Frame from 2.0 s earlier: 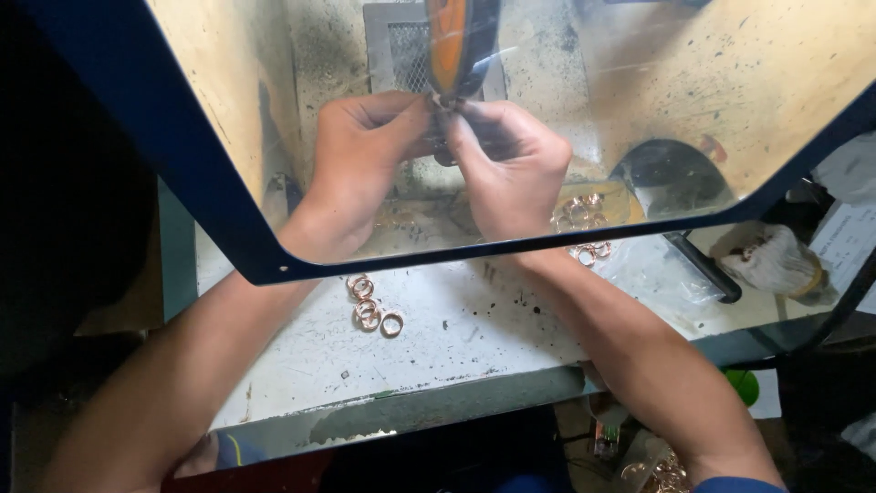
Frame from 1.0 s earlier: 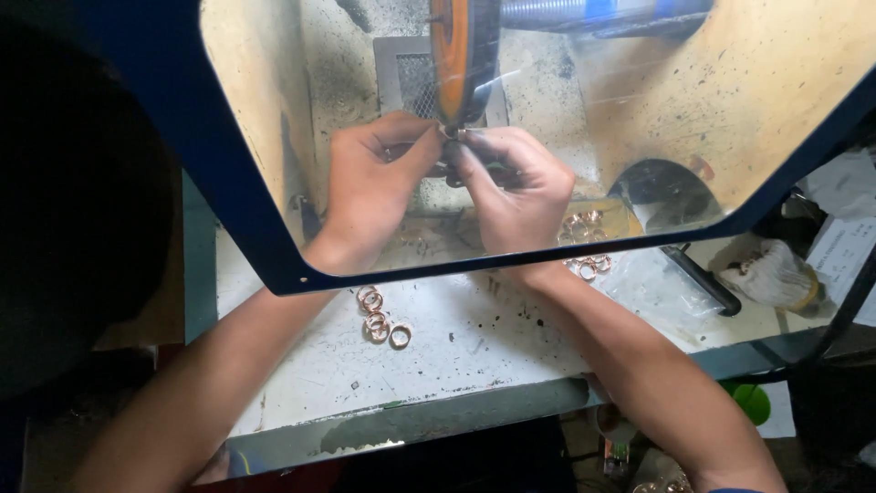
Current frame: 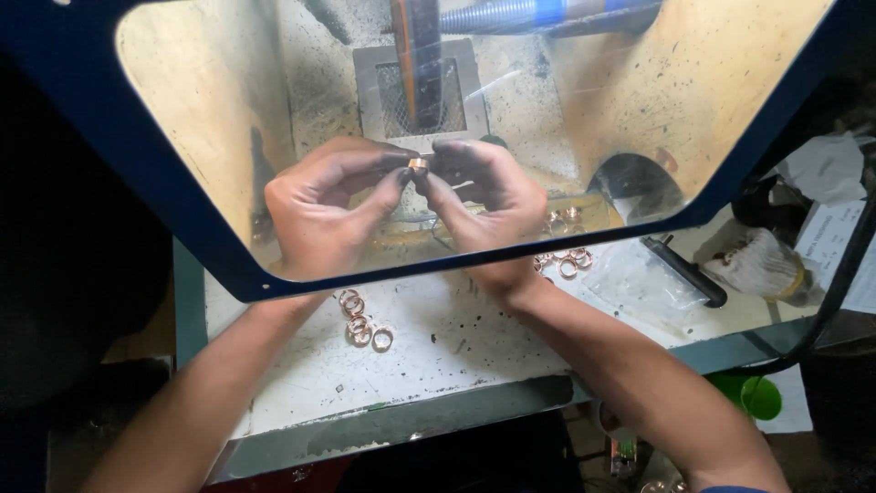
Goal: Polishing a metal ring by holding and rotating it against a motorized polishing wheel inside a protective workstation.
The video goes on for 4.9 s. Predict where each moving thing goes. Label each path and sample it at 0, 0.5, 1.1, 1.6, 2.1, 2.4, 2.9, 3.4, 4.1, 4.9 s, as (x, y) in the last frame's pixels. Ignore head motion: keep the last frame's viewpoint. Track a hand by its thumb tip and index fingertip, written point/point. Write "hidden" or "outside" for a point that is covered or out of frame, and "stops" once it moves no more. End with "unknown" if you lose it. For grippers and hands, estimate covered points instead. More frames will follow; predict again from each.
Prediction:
rose-gold metal ring: (418, 164) (419, 139) (420, 138) (418, 142) (421, 138) (418, 142) (416, 141) (419, 139) (416, 138) (421, 169)
left hand: (415, 173)/(405, 155) (413, 137)/(381, 132) (416, 132)/(389, 132) (415, 136)/(388, 135) (416, 134)/(390, 137) (412, 132)/(392, 135) (414, 133)/(394, 137) (413, 133)/(395, 134) (411, 132)/(393, 132) (414, 183)/(404, 158)
right hand: (423, 168)/(434, 147) (420, 148)/(425, 138) (412, 152)/(415, 138) (421, 141)/(417, 139) (417, 149)/(420, 139) (418, 141)/(417, 138) (416, 144)/(416, 140) (417, 150)/(418, 140) (413, 146)/(416, 141) (411, 173)/(432, 173)

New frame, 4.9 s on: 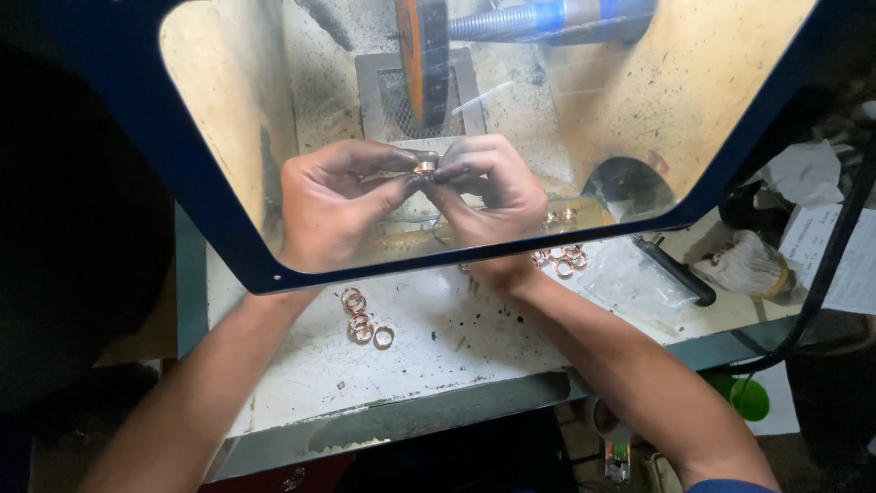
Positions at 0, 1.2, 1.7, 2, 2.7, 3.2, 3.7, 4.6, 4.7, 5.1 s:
rose-gold metal ring: (426, 167) (428, 138) stops
left hand: (418, 182)/(409, 157) (422, 138)/(396, 134) (423, 132)/(390, 126) (421, 134)/(393, 128) (424, 134)/(396, 128) (424, 132)/(394, 127) (422, 136)/(398, 130) stops
right hand: (417, 171)/(436, 171) (428, 143)/(431, 144) (416, 153)/(419, 140) (422, 144)/(420, 138) (423, 145)/(423, 139) (413, 152)/(417, 142) (422, 142)/(419, 143) (412, 151)/(415, 141) (416, 150)/(415, 140) (421, 146)/(418, 141)

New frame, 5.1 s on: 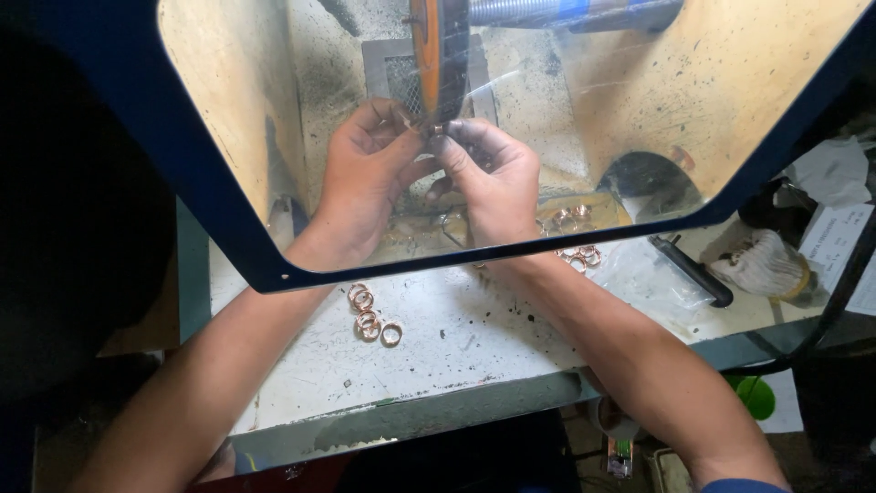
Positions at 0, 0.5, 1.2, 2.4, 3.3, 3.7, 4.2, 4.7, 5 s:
rose-gold metal ring: (437, 130) (430, 138) (435, 131) (427, 131) (439, 148) (428, 147) (441, 137) (425, 129) (428, 135)
left hand: (434, 124)/(415, 123) (433, 151)/(420, 131) (423, 126)/(421, 116) (434, 127)/(423, 130) (430, 135)/(418, 135) (426, 148)/(424, 137) (443, 141)/(430, 127) (427, 136)/(418, 115) (424, 141)/(420, 132)
right hand: (435, 139)/(432, 133) (427, 156)/(431, 145) (439, 144)/(436, 125) (422, 146)/(416, 133) (448, 135)/(436, 131) (425, 164)/(428, 135) (435, 141)/(438, 139) (436, 144)/(427, 132) (452, 135)/(436, 128)

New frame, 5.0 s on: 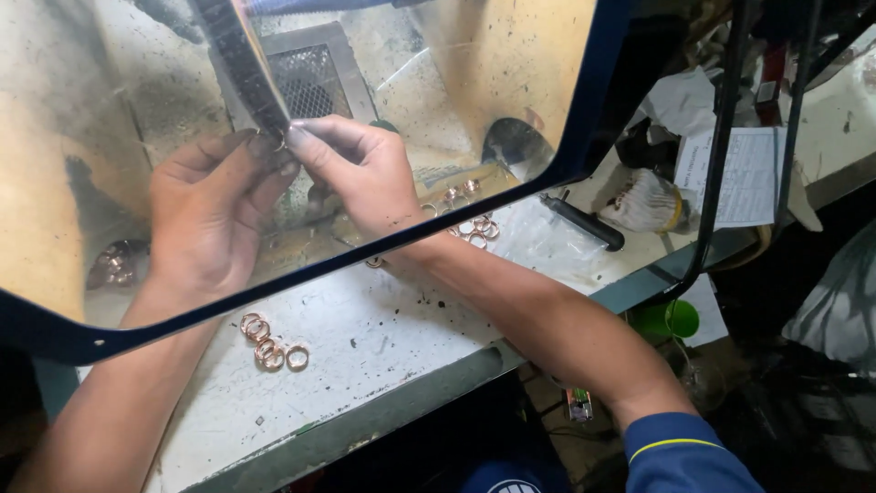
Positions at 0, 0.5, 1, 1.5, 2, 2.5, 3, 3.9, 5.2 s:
rose-gold metal ring: (270, 140) (265, 136) (264, 148) (281, 195) hidden hidden hidden hidden hidden
rose-gold metal ring: (297, 357) (297, 357) (297, 357) (297, 357) (297, 357) (293, 356) (317, 264) hidden (362, 308)
left hand: (268, 147)/(263, 137) (261, 145)/(258, 128) (268, 155)/(249, 132) (277, 201)/(260, 150) (169, 151)/(250, 158) (168, 159)/(250, 161) (280, 189)/(282, 176) (393, 264)/(379, 254) (352, 260)/(344, 238)
right hand: (290, 136)/(278, 130) (282, 137)/(274, 135) (268, 164)/(260, 137) (280, 208)/(270, 172) (401, 255)/(381, 237) (304, 359)/(293, 366) (318, 280)/(304, 263) (425, 214)/(425, 212) (359, 318)/(363, 309)

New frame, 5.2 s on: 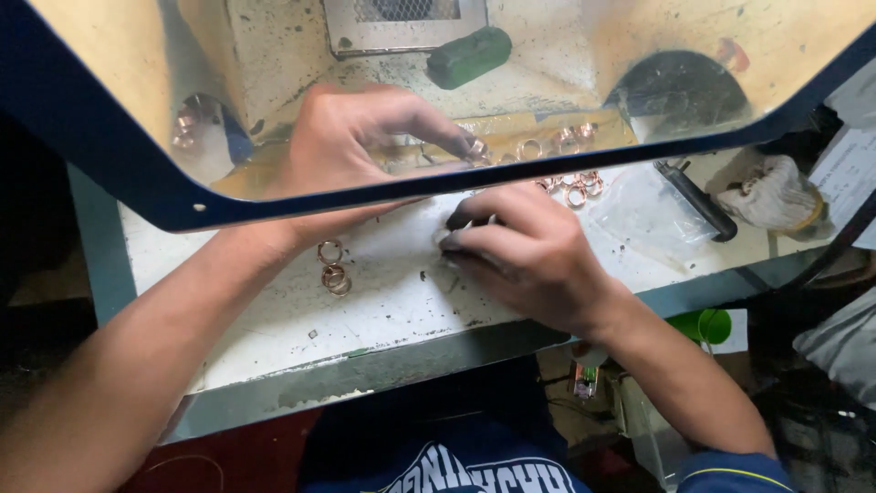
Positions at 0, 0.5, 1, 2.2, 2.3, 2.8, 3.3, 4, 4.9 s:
rose-gold metal ring: (445, 240) (393, 266) stops
rose-gold metal ring: (478, 149) (405, 24) outside outside outside outside outside outside outside
left hand: (467, 180)/(462, 151) (388, 21)/(395, 11) outside/(401, 3) (414, 0)/outside (411, 1)/outside (420, 8)/outside (405, 6)/outside outside (413, 4)/outside
right hand: (445, 250)/(454, 241) (407, 48)/(412, 21) outside (423, 14)/(418, 1) (421, 11)/(417, 4) outside (417, 13)/outside (410, 2)/outside (425, 7)/outside

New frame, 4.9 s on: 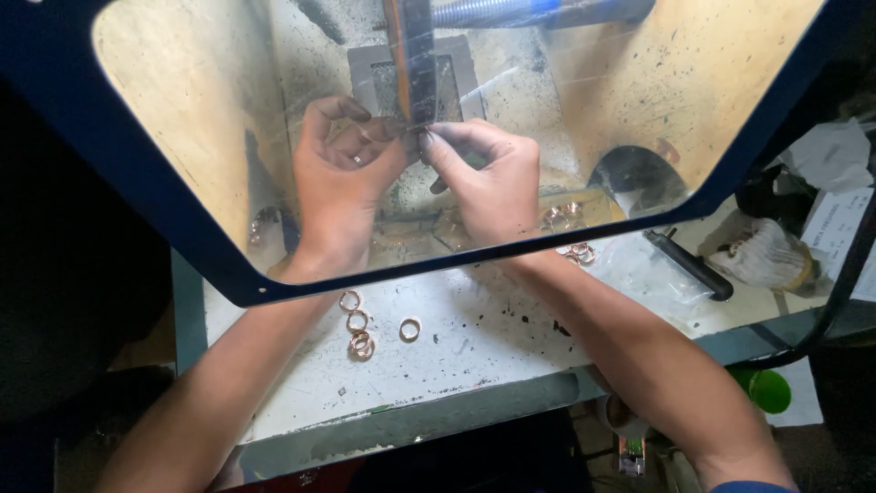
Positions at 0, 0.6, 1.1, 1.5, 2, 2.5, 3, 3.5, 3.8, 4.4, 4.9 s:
left hand: (414, 139)/(362, 111) (411, 151)/(364, 110) (411, 136)/(360, 119) (405, 135)/(371, 116) (404, 135)/(384, 117) (411, 139)/(391, 125) (413, 138)/(390, 129) (414, 140)/(396, 125) (412, 136)/(395, 124) (411, 134)/(393, 126) (388, 150)/(375, 146)
right hand: (423, 138)/(423, 126) (424, 147)/(418, 137) (425, 142)/(418, 129) (414, 145)/(413, 131) (413, 148)/(416, 132) (407, 152)/(413, 136) (413, 138)/(410, 134) (416, 144)/(415, 134) (410, 143)/(411, 134) (415, 139)/(414, 133) (477, 240)/(477, 231)

